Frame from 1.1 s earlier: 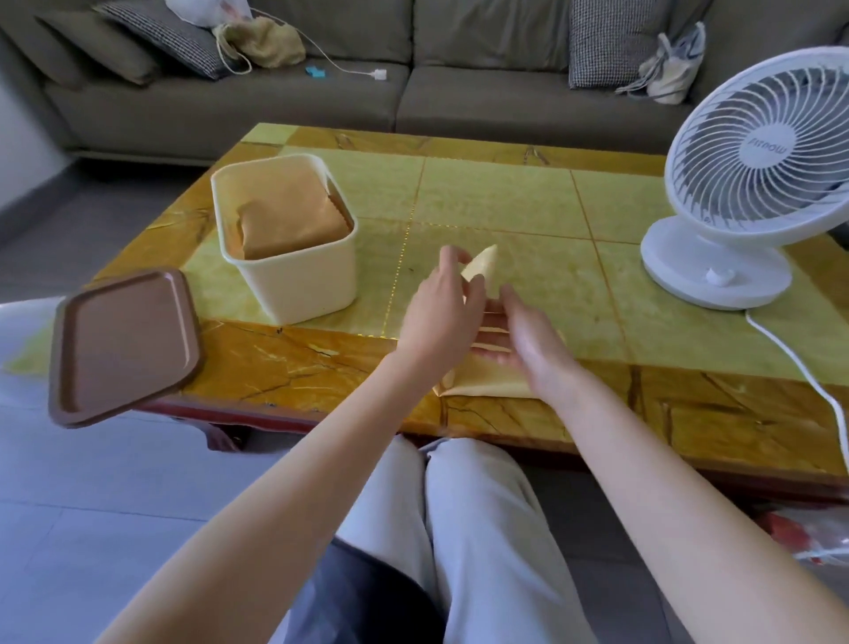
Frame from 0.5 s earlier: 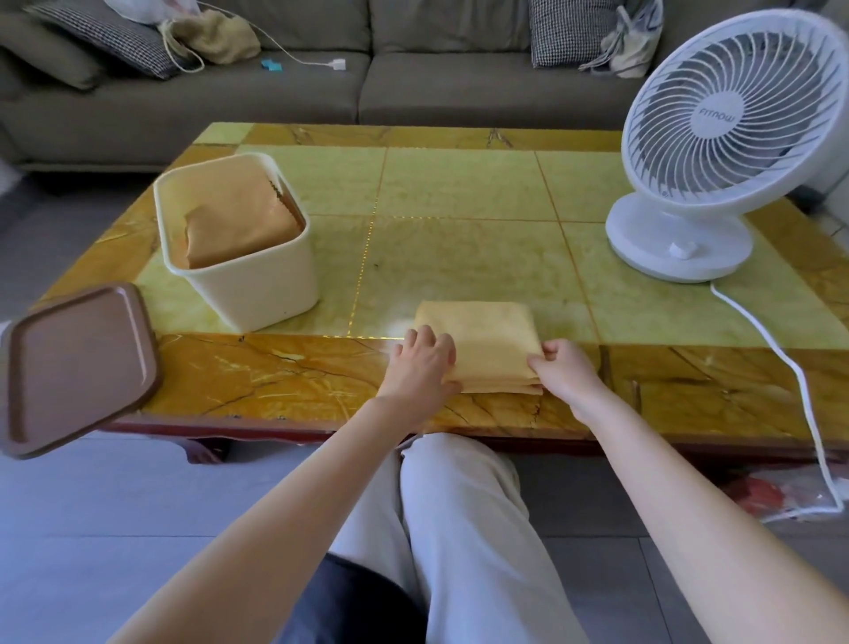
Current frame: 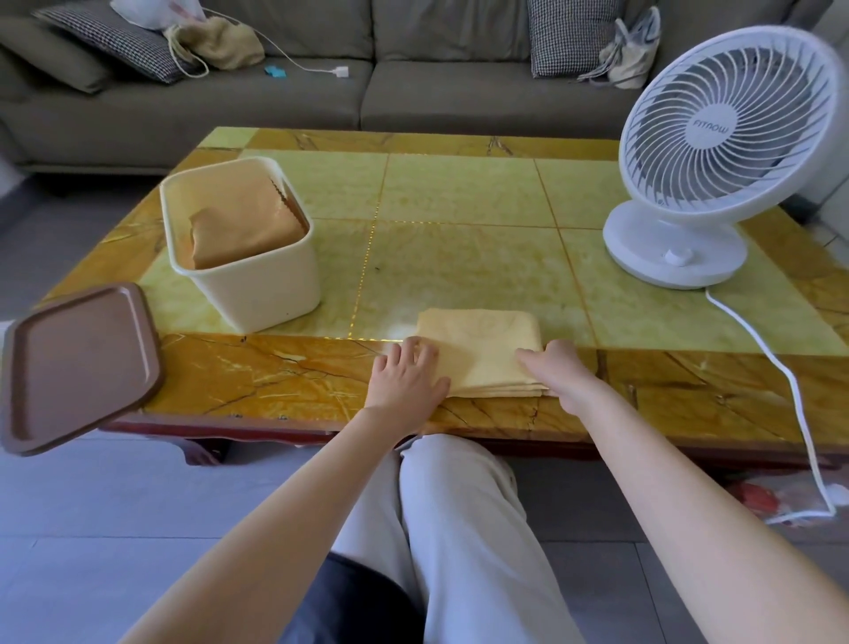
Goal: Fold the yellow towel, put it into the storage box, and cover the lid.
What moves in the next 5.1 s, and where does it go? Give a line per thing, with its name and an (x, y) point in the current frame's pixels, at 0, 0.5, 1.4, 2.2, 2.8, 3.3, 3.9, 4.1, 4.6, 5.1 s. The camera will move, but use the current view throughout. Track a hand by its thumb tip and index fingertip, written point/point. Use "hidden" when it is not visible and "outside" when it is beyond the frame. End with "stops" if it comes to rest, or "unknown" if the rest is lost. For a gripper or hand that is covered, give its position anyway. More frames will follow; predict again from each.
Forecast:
yellow towel: (480, 351) (465, 375) (423, 318) (256, 186) (276, 252) (272, 261) (272, 261) (272, 261) hidden hidden
brown plastic lid: (78, 365) (78, 365) (78, 365) (78, 365) (78, 365) (78, 365) (98, 381) (115, 352) (248, 238) (268, 249)
cream storage box: (244, 248) (244, 248) (231, 246) (259, 300) (249, 298) (249, 315) stops
left hand: (445, 373)/(431, 344) (412, 379)/(415, 348) (284, 287)/(272, 236) (248, 285)/(256, 274) (207, 296)/(203, 284) (159, 360)/(166, 329) (123, 432)/(139, 399) (135, 359)/(138, 332) (269, 276)/(288, 244) (325, 279)/(326, 259)
right hand: (519, 352)/(541, 349) (479, 380)/(513, 326) (447, 290)/(453, 293) (281, 133)/(295, 120) (343, 253)/(335, 226) (301, 326)/(270, 280) (295, 323)/(277, 294) (294, 327)/(275, 298) (341, 324)/(317, 285) (342, 307)/(322, 243)

